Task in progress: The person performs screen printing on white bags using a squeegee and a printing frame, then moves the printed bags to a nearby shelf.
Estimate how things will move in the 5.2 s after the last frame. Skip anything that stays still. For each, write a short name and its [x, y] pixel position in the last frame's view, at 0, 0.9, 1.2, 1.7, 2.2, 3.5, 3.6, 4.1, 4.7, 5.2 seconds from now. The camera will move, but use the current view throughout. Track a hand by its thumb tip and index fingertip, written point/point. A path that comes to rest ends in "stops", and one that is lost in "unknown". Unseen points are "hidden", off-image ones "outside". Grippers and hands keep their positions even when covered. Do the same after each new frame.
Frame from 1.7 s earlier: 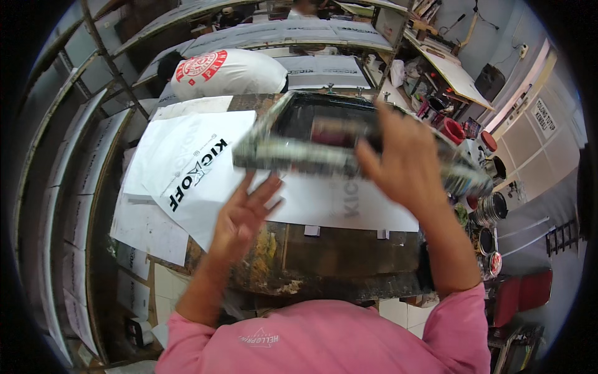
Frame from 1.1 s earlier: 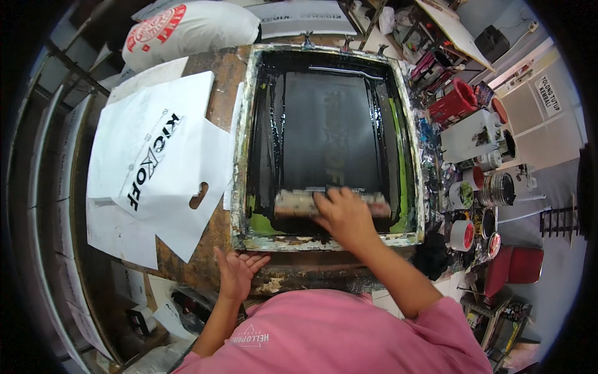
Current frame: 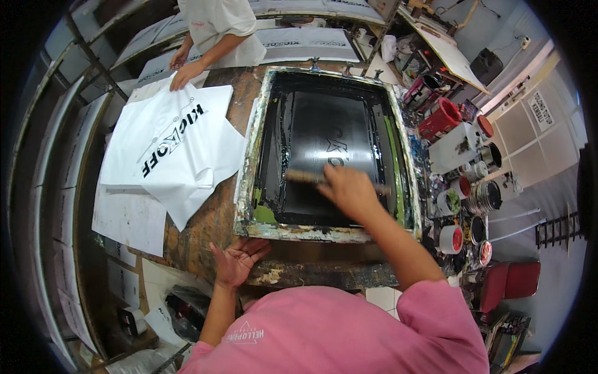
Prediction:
screen printing frame: [327, 150] [343, 81] [306, 49] [296, 61] [315, 75] [322, 154] [323, 158] [331, 157] [338, 107] [310, 49]
wooden squeegee: [336, 182] [358, 47] [357, 36] [355, 24] [363, 47] [324, 86] [328, 91] [335, 218] [334, 76] [345, 46]
white KICKOFF plastic bag: hidden [323, 159] [320, 155] [245, 167] [179, 128] [193, 116] [193, 116] [193, 116] hidden hidden
white KICKOFF plastic bag: hidden hidden hidden [339, 141] [339, 141] hidden hidden hidden [321, 160] [329, 152]
left hand: [206, 245]/[250, 235] [297, 226]/[266, 192] [300, 180]/[276, 152] [161, 170]/[153, 156] [170, 128]/[153, 116] [199, 255]/[239, 246] [199, 252]/[237, 250] [202, 242]/[246, 233] [288, 223]/[260, 190] [287, 162]/[266, 148]
right hand: [321, 188]/[333, 177] [389, 30]/[405, 64] [378, 15]/[392, 36] [384, 31]/[391, 25] [381, 51]/[400, 19] [317, 91]/[323, 85] [317, 94]/[323, 87] [322, 226]/[335, 210] [365, 68]/[384, 89] [387, 11]/[397, 24]

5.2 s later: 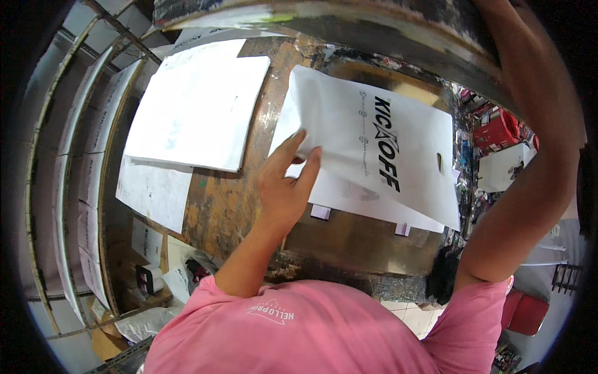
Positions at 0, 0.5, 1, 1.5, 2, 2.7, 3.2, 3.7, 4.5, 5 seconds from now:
screen printing frame: [355, 23] [336, 29] [347, 151] [368, 145] [366, 143] [368, 150] [379, 109] [351, 16] [355, 57] [375, 158]
wooden squeegee: [409, 25] outside [377, 184] [362, 199] [375, 72] [362, 229] [415, 65] [416, 45] [415, 16] [378, 203]
white KICKOFF plastic bag: [372, 145] [261, 146] [201, 117] [201, 117] [201, 117] [201, 117] [201, 117] hidden hidden hidden
white KICKOFF plastic bag: [350, 198] [350, 198] hidden hidden hidden hidden [363, 153] [357, 147] [213, 136] [205, 129]
left hand: [320, 156]/[298, 135] [164, 148]/[156, 129] [185, 235]/[254, 192] [230, 223]/[274, 229] [218, 242]/[259, 242] [219, 230]/[269, 223] [320, 218]/[287, 170] [332, 183]/[309, 148] [144, 145]/[138, 132] [188, 223]/[263, 199]
right hand: outside/[479, 10] [467, 14]/outside [376, 205]/[397, 167] [351, 213]/[355, 192] [367, 73]/[375, 70] [353, 236]/[368, 220] [440, 85]/[456, 52] outside [459, 28]/[468, 4] [373, 217]/[392, 178]

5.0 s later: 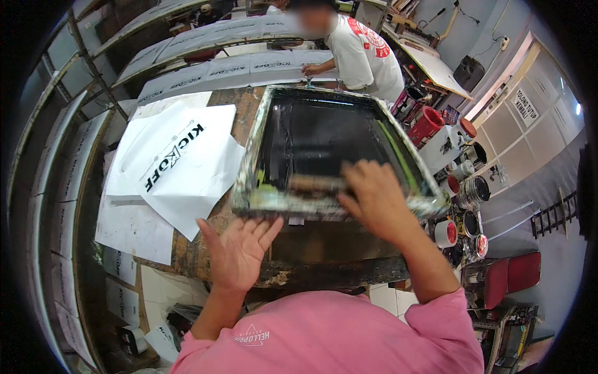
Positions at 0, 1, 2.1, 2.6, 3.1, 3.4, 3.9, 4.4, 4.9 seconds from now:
screen printing frame: [332, 150] [322, 164] [341, 122] [309, 66] [302, 78] [302, 92] [303, 164] [321, 166] [322, 166]
wooden squeegee: [341, 185] [319, 106] [345, 94] [345, 68] [345, 47] [344, 65] [338, 201] [327, 183] [320, 102]
white KICKOFF plastic bag: hidden hidden [325, 176] [318, 166] [246, 197] [178, 188] [156, 170] stops
left hand: [198, 219]/[254, 202] [216, 262]/[253, 252] [291, 208]/[261, 177] [301, 195]/[280, 172] [159, 204]/[146, 188] [113, 207]/[104, 193] [228, 229]/[268, 215] [226, 245]/[262, 246] [221, 265]/[252, 257]
right hand: [340, 196]/[346, 166] [314, 109]/[319, 104] [352, 98]/[370, 95] [369, 36]/[377, 45] [370, 53]/[377, 44] [364, 67]/[377, 61] [349, 210]/[348, 190] [324, 193]/[323, 177] [315, 107]/[320, 102]

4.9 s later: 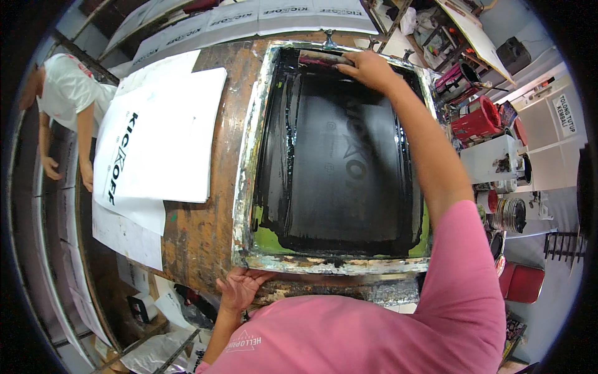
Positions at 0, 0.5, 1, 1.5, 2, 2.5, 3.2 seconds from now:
screen printing frame: [341, 154] [350, 161] [390, 198] [369, 36] [314, 42] [346, 100] [345, 160]
wooden squeegee: [344, 63] [356, 217] [427, 133] [435, 42] outside [375, 166] [343, 232]
white KICKOFF plastic bag: [337, 156] [337, 156] [337, 156] [338, 159] [276, 176] [154, 162] [133, 204]
left hand: [213, 280]/[247, 270] [212, 268]/[256, 252] [292, 256]/[265, 191] [312, 230]/[277, 192] [174, 220]/[154, 199] [107, 224]/[89, 218] [217, 254]/[259, 250]
right hand: [338, 70]/[344, 63] [341, 225]/[356, 208] [455, 169]/[474, 107] unknown

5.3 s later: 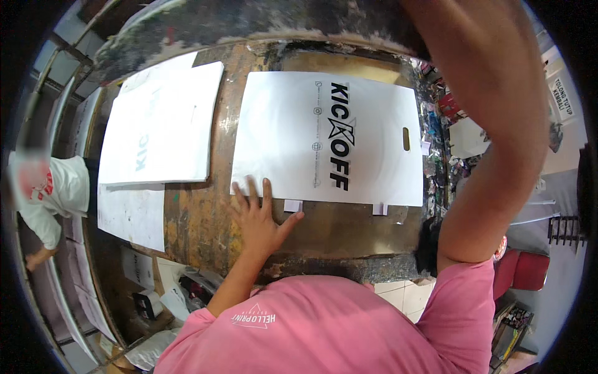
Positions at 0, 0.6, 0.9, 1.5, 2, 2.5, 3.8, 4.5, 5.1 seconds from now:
screen printing frame: [299, 21] [290, 14] [293, 53] [289, 81] [335, 143] [331, 132] [356, 99] [349, 28] [346, 55]
wooden squeegee: hidden hidden outside [345, 36] [337, 220] [331, 116] [360, 42] hidden hidden
white KICKOFF plastic bag: [327, 137] [337, 138] [278, 157] [179, 200] [131, 244] [131, 244] hidden hidden hidden
white KICKOFF plastic bag: hidden [326, 187] [326, 187] [326, 187] hidden hidden [334, 142] [319, 133] [177, 182]
left hand: [300, 215]/[263, 179] [280, 145]/[261, 128] [192, 188]/[177, 173] [135, 231]/[119, 229] [212, 225]/[262, 217] [214, 241]/[260, 242] [287, 209]/[255, 174] [209, 174]/[193, 154] [110, 238]/[98, 227]
right hand: outside/[426, 9] outside [389, 9]/outside [391, 51]/[407, 10] [328, 230]/[335, 213] [323, 126]/[326, 111] [402, 30]/[433, 59] outside/[446, 15] outside/[431, 29]

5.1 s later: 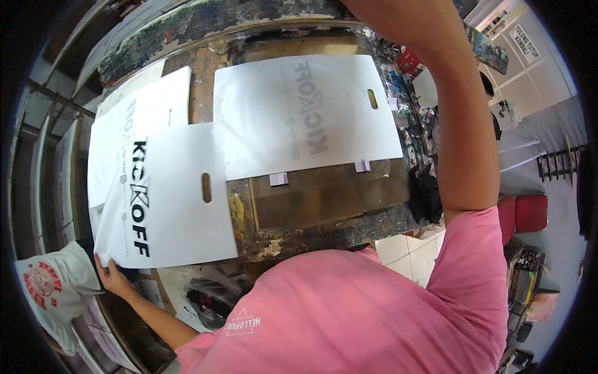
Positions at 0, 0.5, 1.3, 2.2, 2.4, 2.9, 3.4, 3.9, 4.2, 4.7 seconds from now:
screen printing frame: [280, 17] [287, 65] [292, 113] [302, 118] [298, 108] [254, 15] outside [234, 30] [280, 103] [298, 113]
wooden squeegee: hidden [303, 21] [288, 53] [323, 171] [295, 93] [289, 56] [282, 17] outside [299, 110] [312, 161]
white KICKOFF plastic bag: [163, 194] [145, 211] [145, 211] [145, 211] [145, 211] hidden hidden hidden hidden hidden
white KICKOFF plastic bag: [306, 114] [306, 114] [306, 114] [306, 114] [306, 114] [294, 115] [262, 122] [155, 185] [140, 186] [140, 186]
left hand: [110, 264]/[97, 256] [179, 210]/[188, 152] [217, 222]/[256, 220] [198, 221]/[245, 201] [178, 222]/[218, 164] [278, 180]/[237, 156] [170, 183]/[151, 169] [114, 249]/[103, 243] [176, 226]/[208, 173] [206, 227]/[248, 219]
right hand: outside [318, 36]/[335, 21] [280, 59]/[283, 50] [315, 184]/[321, 163] [309, 106]/[324, 78] outside outside outside [316, 124]/[321, 86] [308, 177]/[303, 155]

